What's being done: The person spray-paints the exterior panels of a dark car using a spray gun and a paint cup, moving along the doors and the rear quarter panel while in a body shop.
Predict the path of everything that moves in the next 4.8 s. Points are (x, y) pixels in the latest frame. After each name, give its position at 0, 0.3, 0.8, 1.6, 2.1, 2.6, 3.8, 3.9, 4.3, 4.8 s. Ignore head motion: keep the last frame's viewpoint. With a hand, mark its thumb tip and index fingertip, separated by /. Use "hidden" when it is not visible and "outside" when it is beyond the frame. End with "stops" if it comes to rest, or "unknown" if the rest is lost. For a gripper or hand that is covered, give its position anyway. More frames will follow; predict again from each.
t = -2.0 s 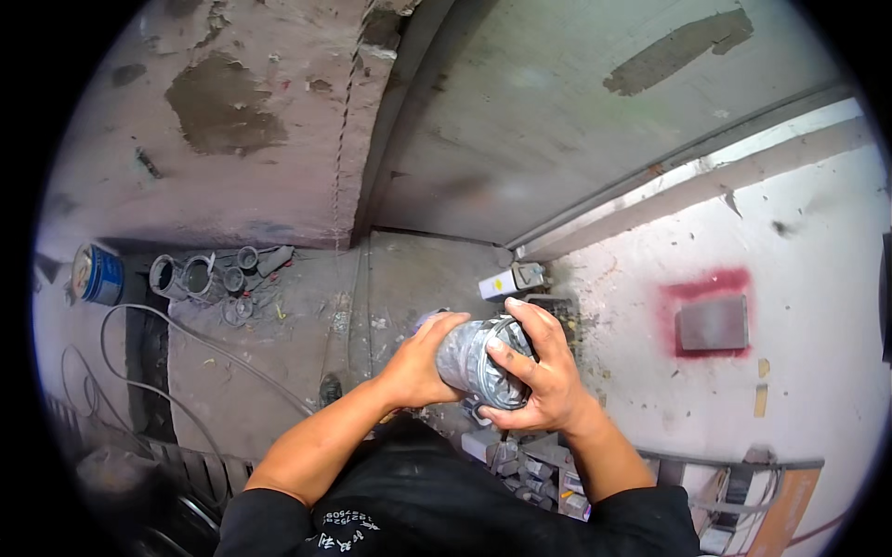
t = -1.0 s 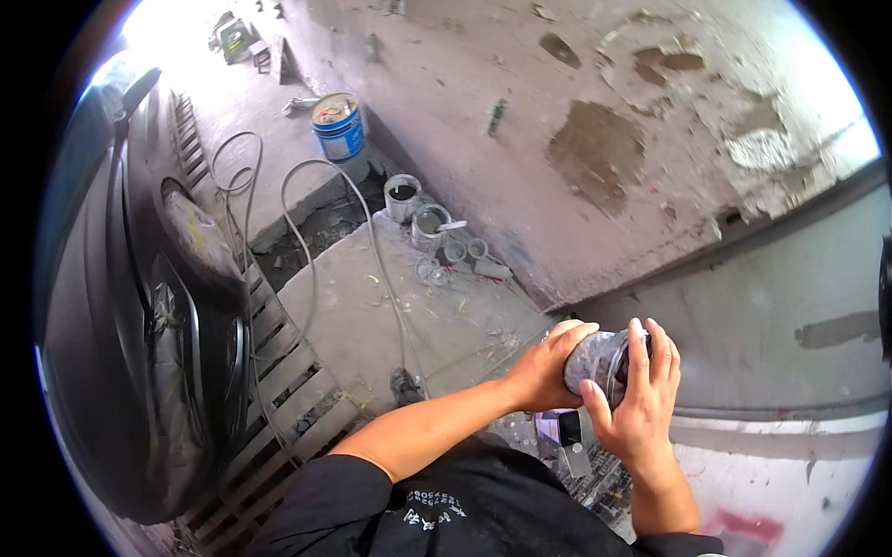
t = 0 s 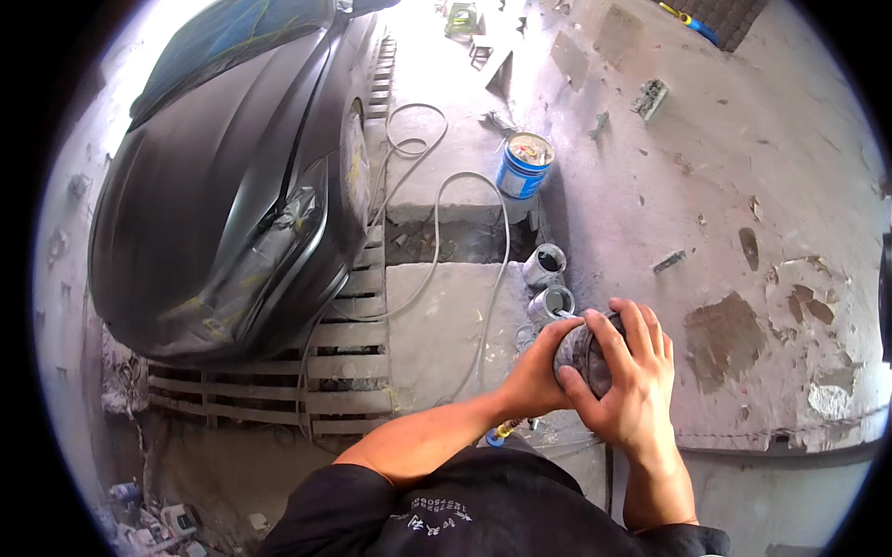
spray gun with paint cup: (580, 362) (607, 345) (591, 409) (345, 524) (345, 474) (486, 350) (543, 363) (539, 362) (548, 345) (586, 294)
gray air hose: (493, 299) (493, 299) (493, 299) (478, 322) (428, 245) stops
left hand: (591, 395)/(581, 323) (609, 375)/(591, 308) (588, 430)/(559, 369) (346, 509)/(318, 492) (374, 468)/(341, 446) (499, 386)/(407, 349) (382, 349)/(411, 344) (379, 348)/(405, 344) (391, 387)/(394, 397) (372, 493)/(376, 499)
right hand: (577, 372)/(598, 317) (681, 367)/(708, 287) (584, 324)/(577, 295) (436, 344)/(431, 358) (503, 322)/(432, 345) (460, 425)/(453, 387) (547, 432)/(545, 431) (545, 430)/(542, 428) (547, 416)/(543, 411) (565, 363)/(554, 352)

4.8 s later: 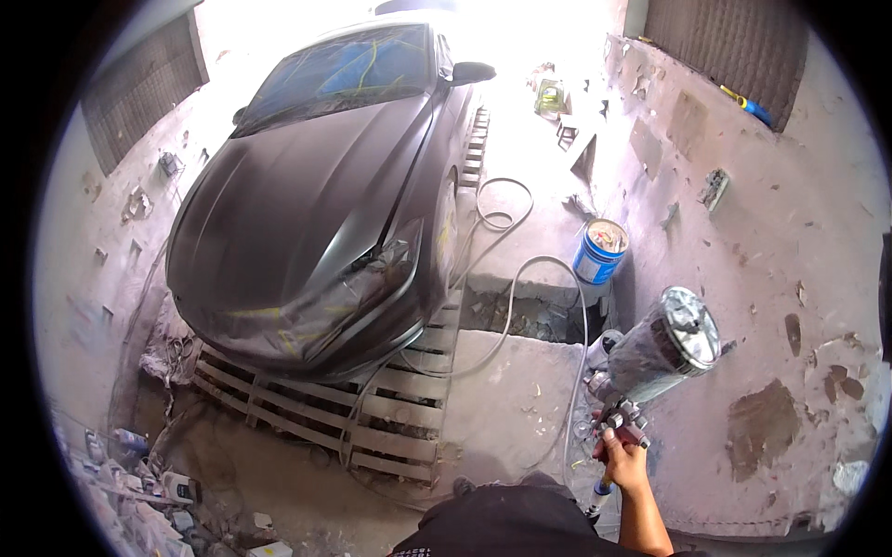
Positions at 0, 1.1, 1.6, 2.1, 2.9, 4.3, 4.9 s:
spray gun with paint cup: (636, 370) (705, 239) (678, 120) (650, 56) (658, 76) (514, 87) (494, 89)
gray air hose: (577, 376) (577, 376) (572, 356) (554, 338) (550, 310) (554, 263) (561, 259)
left hand: (395, 525)/(396, 531) (432, 520)/(437, 529) (462, 351)/(457, 355) (525, 318)/(516, 321) (491, 261)/(487, 266) (551, 216)/(551, 220) (562, 236)/(564, 244)
right hand: (607, 429)/(600, 419) (685, 279)/(673, 278) (667, 143)/(663, 141) (650, 67)/(639, 71) (655, 94)/(651, 95) (529, 97)/(527, 98) (510, 97)/(509, 100)

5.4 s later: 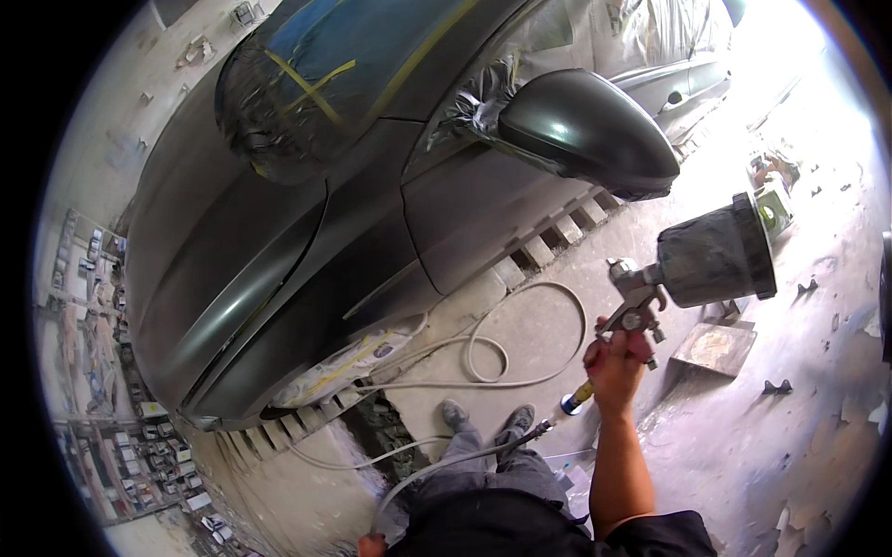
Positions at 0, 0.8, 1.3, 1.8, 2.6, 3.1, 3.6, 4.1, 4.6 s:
spray gun with paint cup: (672, 273) (635, 343) (642, 311) (550, 362) (699, 195) (661, 102) (620, 69) (619, 78) (623, 77)
gray air hose: (435, 468) (437, 440) (470, 432) (495, 464) (629, 343) (686, 273) (677, 244) (677, 239) (671, 248)
left hand: (380, 536)/(377, 540) (381, 529)/(378, 537) (410, 518)/(402, 524) (457, 528)/(450, 536) (551, 441)/(539, 451) (640, 401)/(633, 404) (645, 377)/(637, 381) (668, 371)/(661, 375) (666, 379)/(659, 384)
right hand: (613, 333)/(605, 323) (568, 358)/(567, 344) (588, 335)/(588, 330) (548, 353)/(545, 347) (704, 229)/(687, 224) (703, 143)/(694, 142) (672, 105)/(660, 108) (666, 105)/(653, 108) (662, 116)/(657, 116)

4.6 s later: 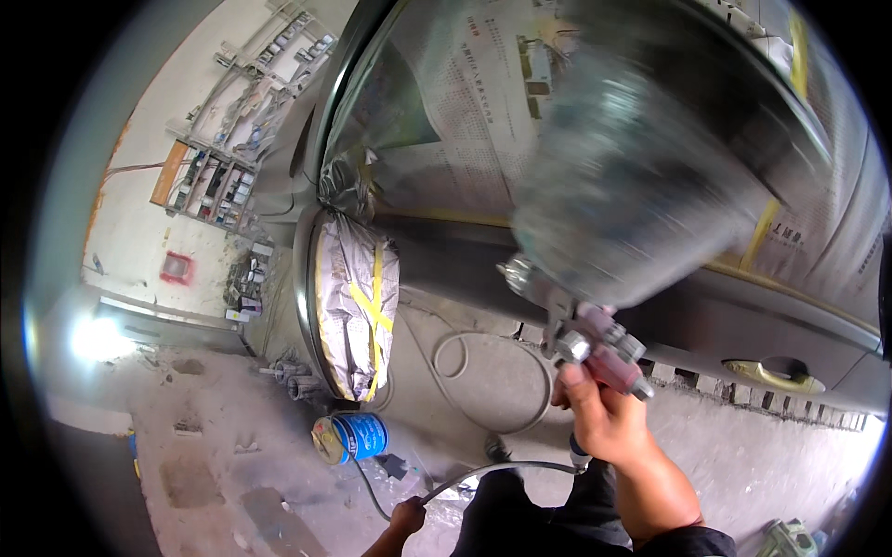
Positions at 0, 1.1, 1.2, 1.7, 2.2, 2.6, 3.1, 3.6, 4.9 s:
spray gun with paint cup: (599, 244) (686, 505) (621, 480) (533, 536) (506, 471) (457, 410) (492, 465) (478, 408) outside
gray air hose: (491, 468) (440, 479) (435, 474) (407, 415) (410, 377) (410, 375) (413, 383) (404, 412) (423, 522)
left hand: (422, 507)/(421, 503) (397, 459)/(398, 452) (389, 451)/(390, 443) (372, 404)/(374, 397) (383, 353)/(375, 347) (382, 358)/(373, 353) (383, 359)/(374, 353) (383, 374)/(375, 372) (396, 440)/(393, 433)
right hand: (562, 371)/(571, 361) (579, 528)/(601, 508) (527, 511)/(547, 490) (493, 488)/(517, 480) (476, 434)/(501, 421) (427, 400)/(435, 383) (464, 432)/(477, 419) (444, 428)/(442, 417) outside

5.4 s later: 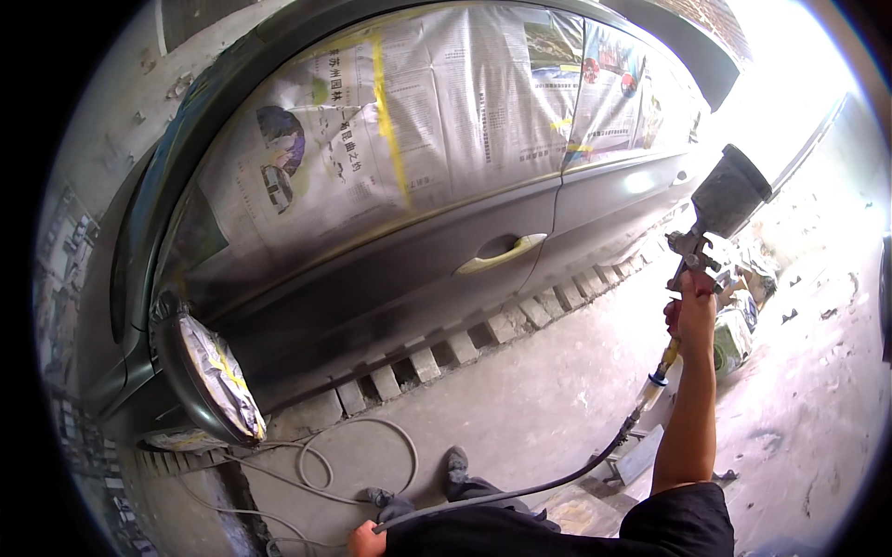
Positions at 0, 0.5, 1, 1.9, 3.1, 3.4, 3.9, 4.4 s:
spray gun with paint cup: (711, 223) (615, 202) (681, 218) (674, 285) (613, 351) (519, 383) (670, 264) (544, 216)
gray air hose: (509, 494) (526, 493) (523, 470) (482, 477) (455, 438) (460, 482) (540, 475) (560, 479)
left hand: (386, 528)/(377, 532) (393, 526)/(383, 531) (395, 521)/(387, 523) (390, 532)/(381, 528) (383, 526)/(373, 528) (373, 538)/(363, 542) (430, 517)/(417, 516) (443, 501)/(433, 502)
right hand: (684, 274)/(674, 289) (620, 277)/(610, 285) (651, 277)/(649, 290) (632, 331)/(628, 335) (572, 357)/(573, 351) (498, 406)/(496, 400) (647, 321)/(645, 319) (588, 290)/(596, 305)

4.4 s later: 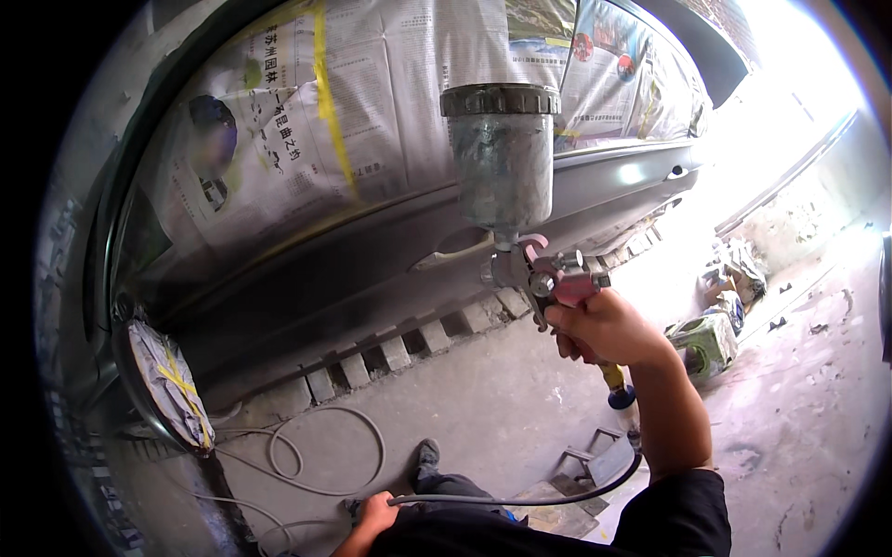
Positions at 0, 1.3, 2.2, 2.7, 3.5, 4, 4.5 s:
spray gun with paint cup: (507, 216) (526, 406) (307, 486) (561, 395) (329, 491) (352, 453) (574, 388)
gray air hose: (516, 501) (376, 513) (283, 544) (385, 508) (294, 527) (298, 512) (388, 467)
left hand: (403, 504)/(392, 503) (339, 542)/(330, 540) outside (338, 550)/(329, 551) (285, 553)/(278, 556) (279, 542)/(272, 545) (335, 490)/(326, 492)
right hand: (555, 311)/(564, 327) (483, 422)/(482, 412) (287, 491)/(285, 480) (511, 410)/(512, 407) (310, 486)/(311, 479) (325, 466)/(323, 461) (534, 393)/(532, 396)

